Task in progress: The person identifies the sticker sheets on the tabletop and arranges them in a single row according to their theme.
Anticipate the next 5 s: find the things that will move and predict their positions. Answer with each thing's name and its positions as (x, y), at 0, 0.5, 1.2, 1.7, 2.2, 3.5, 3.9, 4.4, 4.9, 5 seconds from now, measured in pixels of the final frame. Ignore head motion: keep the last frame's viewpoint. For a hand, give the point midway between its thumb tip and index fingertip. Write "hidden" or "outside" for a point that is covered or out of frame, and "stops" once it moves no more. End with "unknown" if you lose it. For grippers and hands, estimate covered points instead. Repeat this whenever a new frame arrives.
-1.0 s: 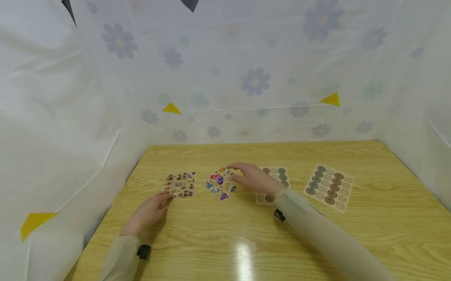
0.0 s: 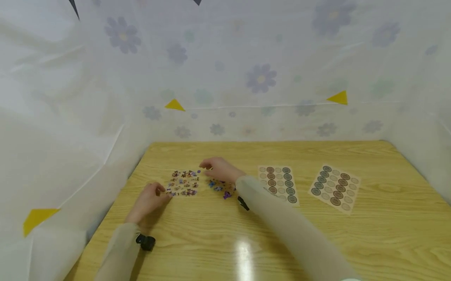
clear sticker sheet with brown cartoon animals: (184, 183) (184, 183) (184, 183) (185, 183) (183, 182) (182, 182) (184, 187) (185, 197) (184, 205) (184, 207)
left hand: (170, 194) (170, 195) (170, 195) (170, 195) (170, 194) (168, 196) (168, 199) (167, 210) (166, 217) (165, 220)
right hand: (204, 170) (200, 170) (198, 173) (200, 176) (198, 171) (200, 170) (200, 173) (203, 181) (203, 188) (203, 191)

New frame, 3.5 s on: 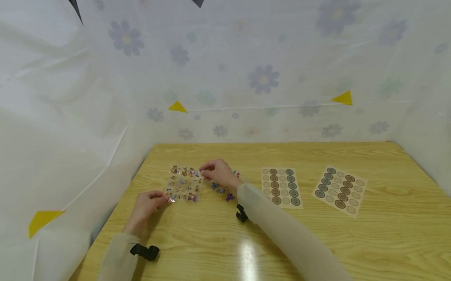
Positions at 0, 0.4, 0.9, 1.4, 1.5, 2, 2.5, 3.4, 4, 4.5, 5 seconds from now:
clear sticker sheet with brown cartoon animals: (185, 183) (186, 188) (188, 198) (187, 206) (186, 208) (184, 221) (182, 227) (182, 231) stops
left hand: (170, 197) (171, 200) (170, 211) (169, 218) (168, 221) (163, 234) (161, 242) (163, 244) (162, 246) (162, 246) (162, 242)
right hand: (202, 172) (203, 174) (205, 182) (205, 190) (205, 192) (204, 205) (204, 212) (204, 216) (204, 216) (205, 216) (209, 210)

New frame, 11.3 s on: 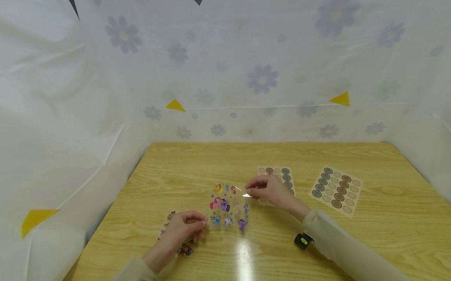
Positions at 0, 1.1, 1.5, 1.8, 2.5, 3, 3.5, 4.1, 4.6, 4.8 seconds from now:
clear sticker sheet with colorful ponies: (230, 206) (230, 230) (231, 235) (229, 237) stops
left hand: (210, 221) (212, 250) (211, 252) (209, 253) (207, 252) (203, 247) (225, 276) stops
right hand: (249, 191) (247, 211) (246, 216) (246, 218) (246, 219) (246, 218) (246, 218) (252, 221) (256, 225) (256, 224)

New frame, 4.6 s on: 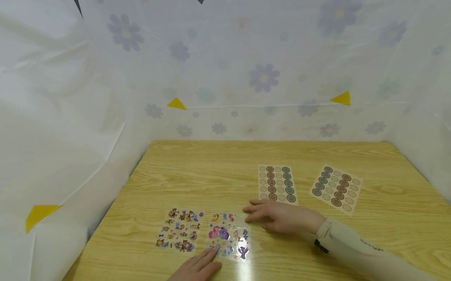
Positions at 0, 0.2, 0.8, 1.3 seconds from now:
left hand: (224, 275) (224, 275) (229, 260) (244, 229)
right hand: (256, 223) (256, 221) (264, 207) (275, 188)

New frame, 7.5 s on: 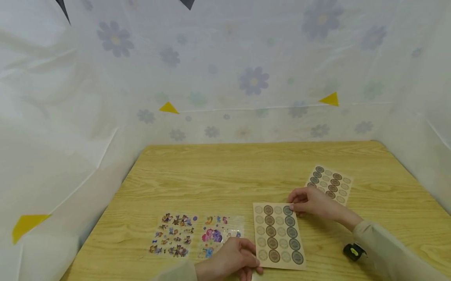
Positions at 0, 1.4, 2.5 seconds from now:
left hand: (262, 260) outside outside
right hand: (291, 206) (290, 204) (297, 221)

